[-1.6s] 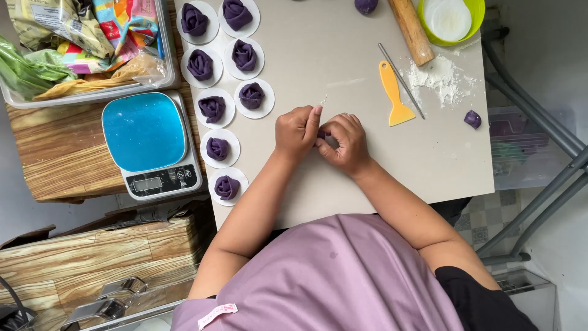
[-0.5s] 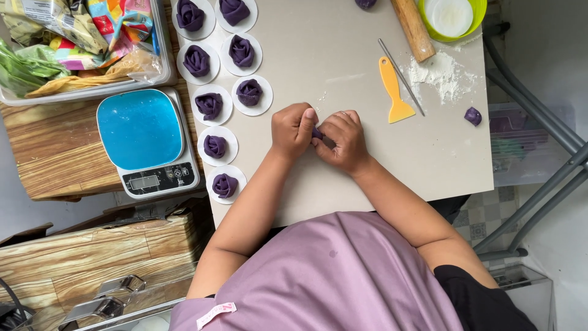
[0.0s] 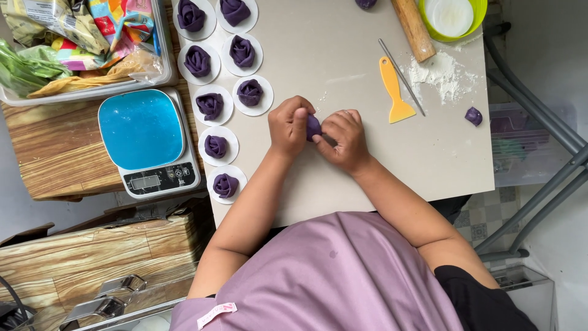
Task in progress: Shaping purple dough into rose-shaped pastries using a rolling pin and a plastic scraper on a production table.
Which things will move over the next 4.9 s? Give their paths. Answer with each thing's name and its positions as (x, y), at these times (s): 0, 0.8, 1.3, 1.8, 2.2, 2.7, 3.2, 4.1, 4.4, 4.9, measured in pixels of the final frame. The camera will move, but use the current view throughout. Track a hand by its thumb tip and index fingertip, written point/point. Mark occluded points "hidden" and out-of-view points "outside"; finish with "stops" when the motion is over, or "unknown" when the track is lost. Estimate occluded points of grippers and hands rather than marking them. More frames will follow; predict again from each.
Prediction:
flattened purple dough piece: (311, 127) (317, 136) (323, 131) (318, 130) (312, 130) (313, 130) (311, 129) (323, 128) (313, 122) (313, 128)
left hand: (302, 106)/(312, 115) (315, 111)/(310, 131) (320, 114)/(314, 127) (315, 107)/(313, 122) (299, 107)/(308, 120) (300, 106)/(304, 124) (296, 102)/(300, 124) (317, 104)/(308, 128) (299, 98)/(298, 122) (301, 101)/(301, 124)

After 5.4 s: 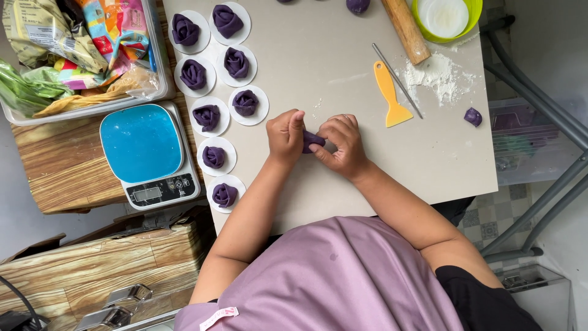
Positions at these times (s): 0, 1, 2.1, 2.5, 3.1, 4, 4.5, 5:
left hand: (299, 111)/(301, 135) (301, 111)/(300, 134) (287, 107)/(300, 127) (283, 107)/(296, 126) (286, 108)/(297, 127) (297, 108)/(298, 132) (304, 111)/(305, 130) (295, 111)/(292, 132)

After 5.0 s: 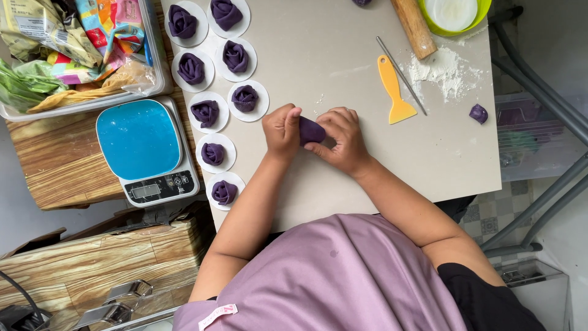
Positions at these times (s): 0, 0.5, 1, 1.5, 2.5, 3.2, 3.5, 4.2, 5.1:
left hand: (296, 108)/(293, 130) (304, 106)/(297, 129) (301, 107)/(303, 127) (298, 113)/(302, 125) (297, 107)/(298, 126) (296, 108)/(297, 129) (302, 107)/(305, 128) (298, 109)/(299, 127) (314, 117)/(305, 124)

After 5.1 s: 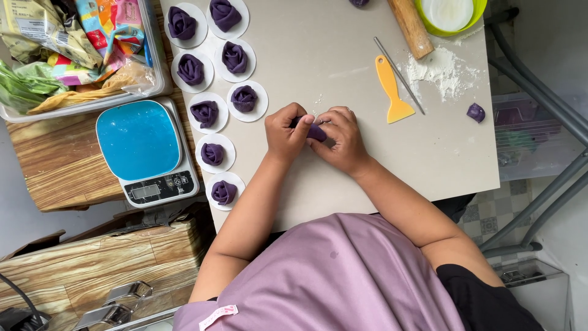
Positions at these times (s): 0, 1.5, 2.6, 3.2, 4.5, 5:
left hand: (312, 117)/(304, 125) (289, 110)/(292, 129) (292, 112)/(293, 129) (289, 108)/(292, 128) (299, 111)/(300, 130) (287, 106)/(294, 129)

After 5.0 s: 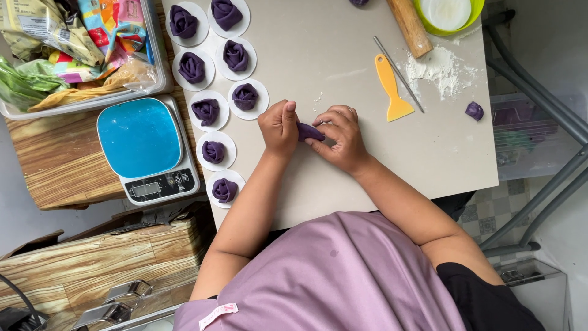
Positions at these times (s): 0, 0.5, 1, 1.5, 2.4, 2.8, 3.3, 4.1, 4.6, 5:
left hand: (289, 103)/(295, 126) (302, 107)/(299, 129) (310, 115)/(307, 123) (298, 108)/(302, 122) (297, 106)/(299, 126) (306, 108)/(301, 129) (305, 109)/(301, 127) (294, 107)/(296, 126) (291, 106)/(298, 123) (295, 106)/(293, 131)

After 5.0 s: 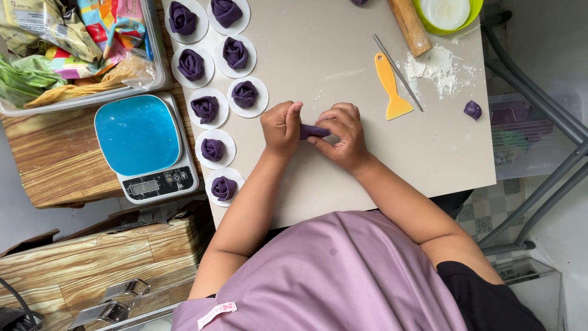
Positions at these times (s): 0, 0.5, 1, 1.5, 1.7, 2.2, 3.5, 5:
flattened purple dough piece: (312, 131) (315, 131) (322, 113) (321, 104) (319, 106) (319, 109) (331, 114) (322, 111)
left hand: (296, 103)/(293, 128) (310, 107)/(299, 129) (326, 113)/(317, 108) (327, 112)/(317, 97) (323, 109)/(314, 99) (320, 108)/(310, 110) (328, 113)/(327, 113) (319, 104)/(320, 103)
right hand: (307, 137)/(317, 131) (308, 138)/(318, 131) (332, 114)/(331, 119) (327, 112)/(328, 107) (332, 110)/(329, 107) (331, 112)/(331, 115) (343, 104)/(339, 108) (332, 109)/(332, 104)

